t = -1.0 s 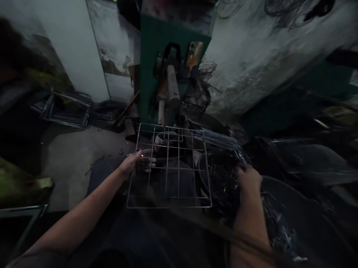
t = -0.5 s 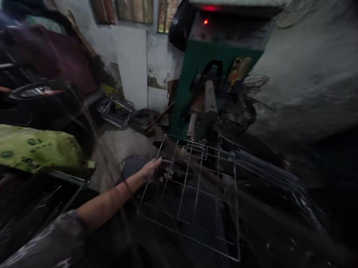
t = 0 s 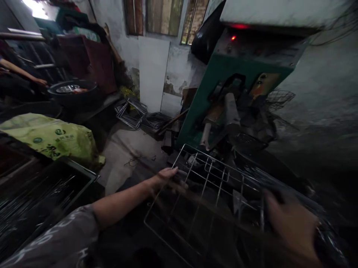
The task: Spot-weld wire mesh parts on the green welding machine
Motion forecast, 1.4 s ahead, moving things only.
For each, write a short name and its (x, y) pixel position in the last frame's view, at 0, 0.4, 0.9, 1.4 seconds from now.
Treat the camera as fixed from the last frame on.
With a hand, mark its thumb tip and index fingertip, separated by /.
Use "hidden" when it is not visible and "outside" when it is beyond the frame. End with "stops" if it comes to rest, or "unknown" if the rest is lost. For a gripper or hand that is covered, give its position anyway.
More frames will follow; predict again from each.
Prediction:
left hand: (178, 167)/(185, 175) (177, 172)/(184, 181) stops

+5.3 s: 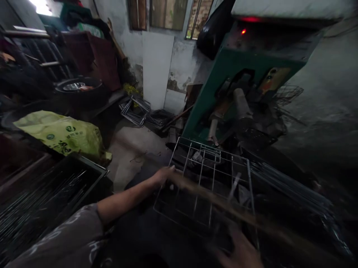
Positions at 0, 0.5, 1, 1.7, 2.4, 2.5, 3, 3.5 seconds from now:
wire mesh rack: (206, 190) (205, 188) (206, 186) (211, 175) (214, 169) (214, 169) (217, 160) (207, 132)
thin straight metal rod: hidden (202, 191) (205, 184) (210, 171) (213, 167) (214, 166) (216, 165) (210, 133)
left hand: (176, 165)/(182, 174) (174, 165)/(182, 173) (175, 167)/(181, 175) (181, 156)/(188, 163) (185, 151)/(192, 157) (185, 150)/(191, 157) (184, 145)/(192, 150) (183, 126)/(191, 128)
right hand: (207, 243)/(209, 213) (204, 245)/(196, 209) (205, 240)/(198, 204) (207, 219)/(203, 192) (211, 207)/(207, 182) (211, 207)/(207, 182) (230, 199)/(230, 190) (225, 155)/(225, 151)

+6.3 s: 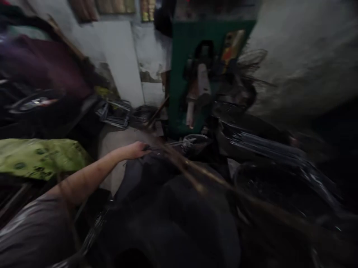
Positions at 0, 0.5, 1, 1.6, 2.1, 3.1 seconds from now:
wire mesh rack: (165, 147) (175, 145) (176, 143) (176, 139) (177, 136) (180, 136)
left hand: (153, 151)/(149, 154) (156, 151)/(153, 152) (156, 149)/(152, 150) (156, 146)/(153, 148) (157, 144)/(154, 147) (162, 143)/(161, 144)

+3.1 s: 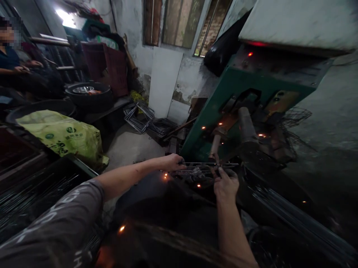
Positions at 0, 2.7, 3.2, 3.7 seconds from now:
wire mesh rack: (206, 168) (213, 175) (227, 175) (228, 172)
left hand: (185, 168)/(182, 168) (188, 170)/(184, 168) (201, 171)/(194, 169) (203, 169)/(196, 169)

